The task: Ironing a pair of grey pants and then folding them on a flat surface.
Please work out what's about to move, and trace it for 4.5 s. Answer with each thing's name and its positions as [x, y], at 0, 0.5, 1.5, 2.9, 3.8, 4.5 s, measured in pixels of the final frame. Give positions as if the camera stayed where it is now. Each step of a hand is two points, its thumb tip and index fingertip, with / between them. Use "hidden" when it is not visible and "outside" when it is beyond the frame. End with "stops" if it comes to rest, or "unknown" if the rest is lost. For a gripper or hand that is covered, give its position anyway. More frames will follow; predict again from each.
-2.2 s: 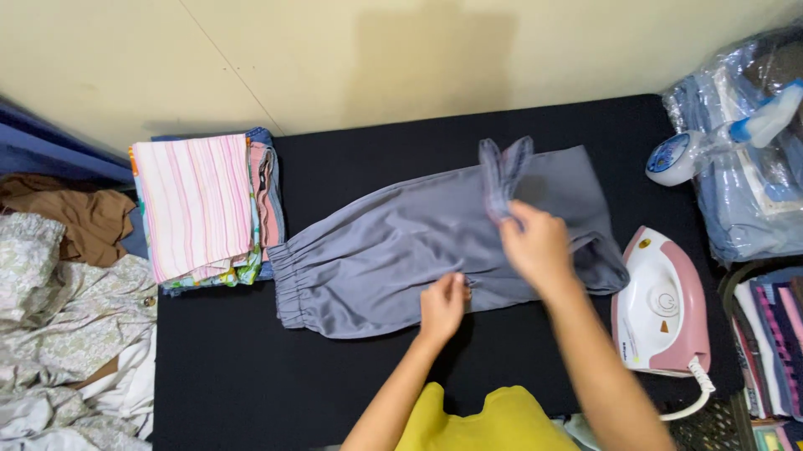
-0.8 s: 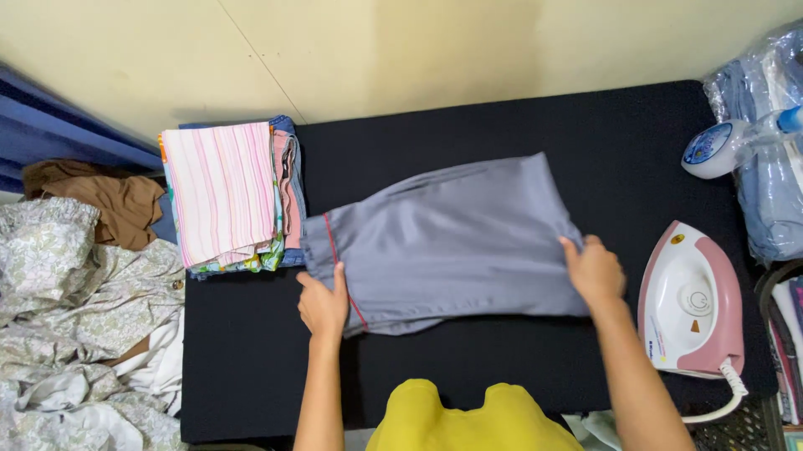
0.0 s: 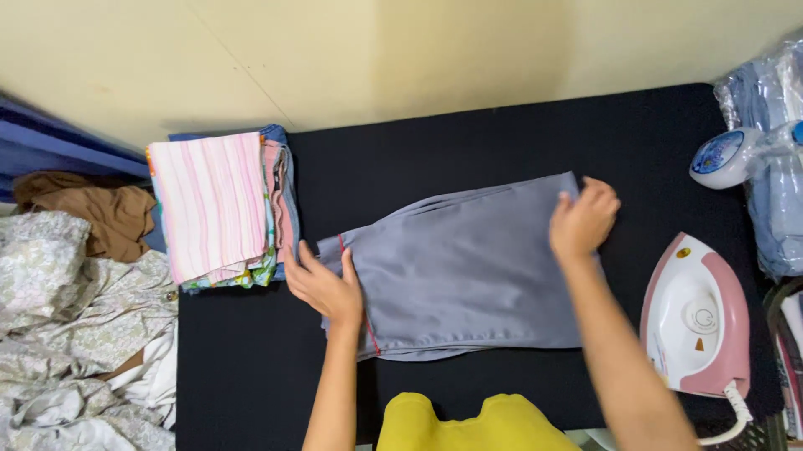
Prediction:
grey pants: [464, 272] [467, 274] [391, 282] [453, 290] [459, 286] [456, 258]
left hand: [347, 248]/[300, 243] [425, 292]/[410, 257] [382, 315]/[423, 302] [387, 246]/[378, 251] [423, 266]/[399, 259] [440, 267]/[425, 234]
right hand: [563, 192]/[586, 179] [563, 271]/[581, 236] [358, 348]/[353, 317] [498, 230]/[512, 230] [497, 235]/[512, 241] [522, 299]/[542, 269]

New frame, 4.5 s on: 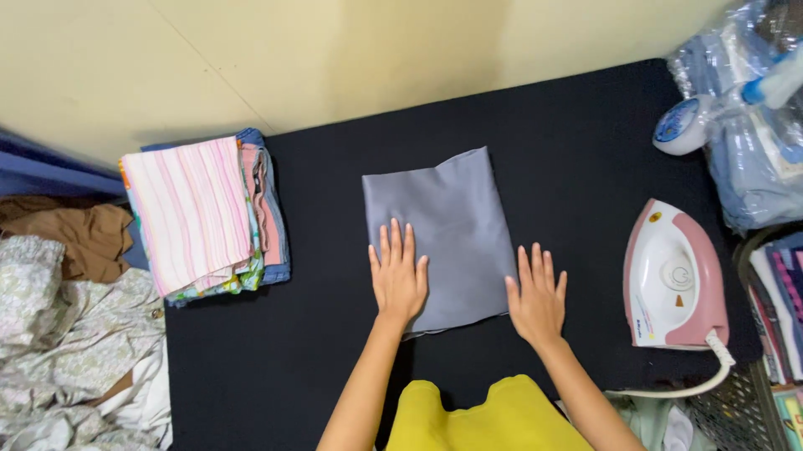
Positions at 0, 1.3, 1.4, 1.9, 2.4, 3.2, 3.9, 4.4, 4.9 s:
pink and white iron: [674, 278] [461, 310] [462, 316] [481, 254] [430, 200] [544, 186] [450, 243] [514, 233] [575, 242]
left hand: [425, 255]/[407, 224] [397, 230]/[407, 207] [396, 229]/[407, 207] [421, 281]/[388, 257] [460, 290]/[413, 262] [452, 287]/[407, 260] [408, 223]/[397, 191] [407, 222]/[396, 191] [388, 211]/[347, 198]
right hand: [507, 279]/[525, 248] [468, 319]/[452, 307] [468, 332]/[452, 320] [504, 245]/[495, 225] [435, 196]/[429, 184] [555, 167]/[559, 157] [442, 230]/[463, 215] [517, 220]/[541, 207] [566, 221]/[590, 185]

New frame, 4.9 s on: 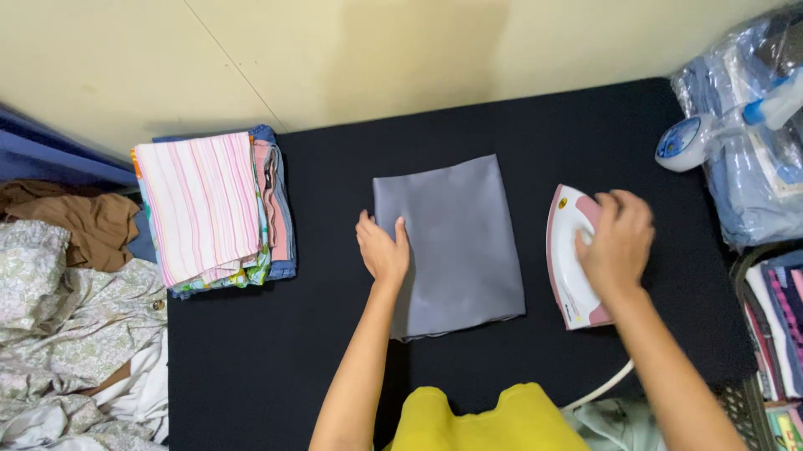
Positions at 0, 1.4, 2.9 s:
pink and white iron: [585, 259] [588, 264] [527, 234]
left hand: [400, 218]/[360, 204] [391, 274]/[385, 263] [406, 256]/[386, 227]
right hand: [577, 237]/[602, 203] [594, 269]/[592, 243] [534, 233]/[545, 221]

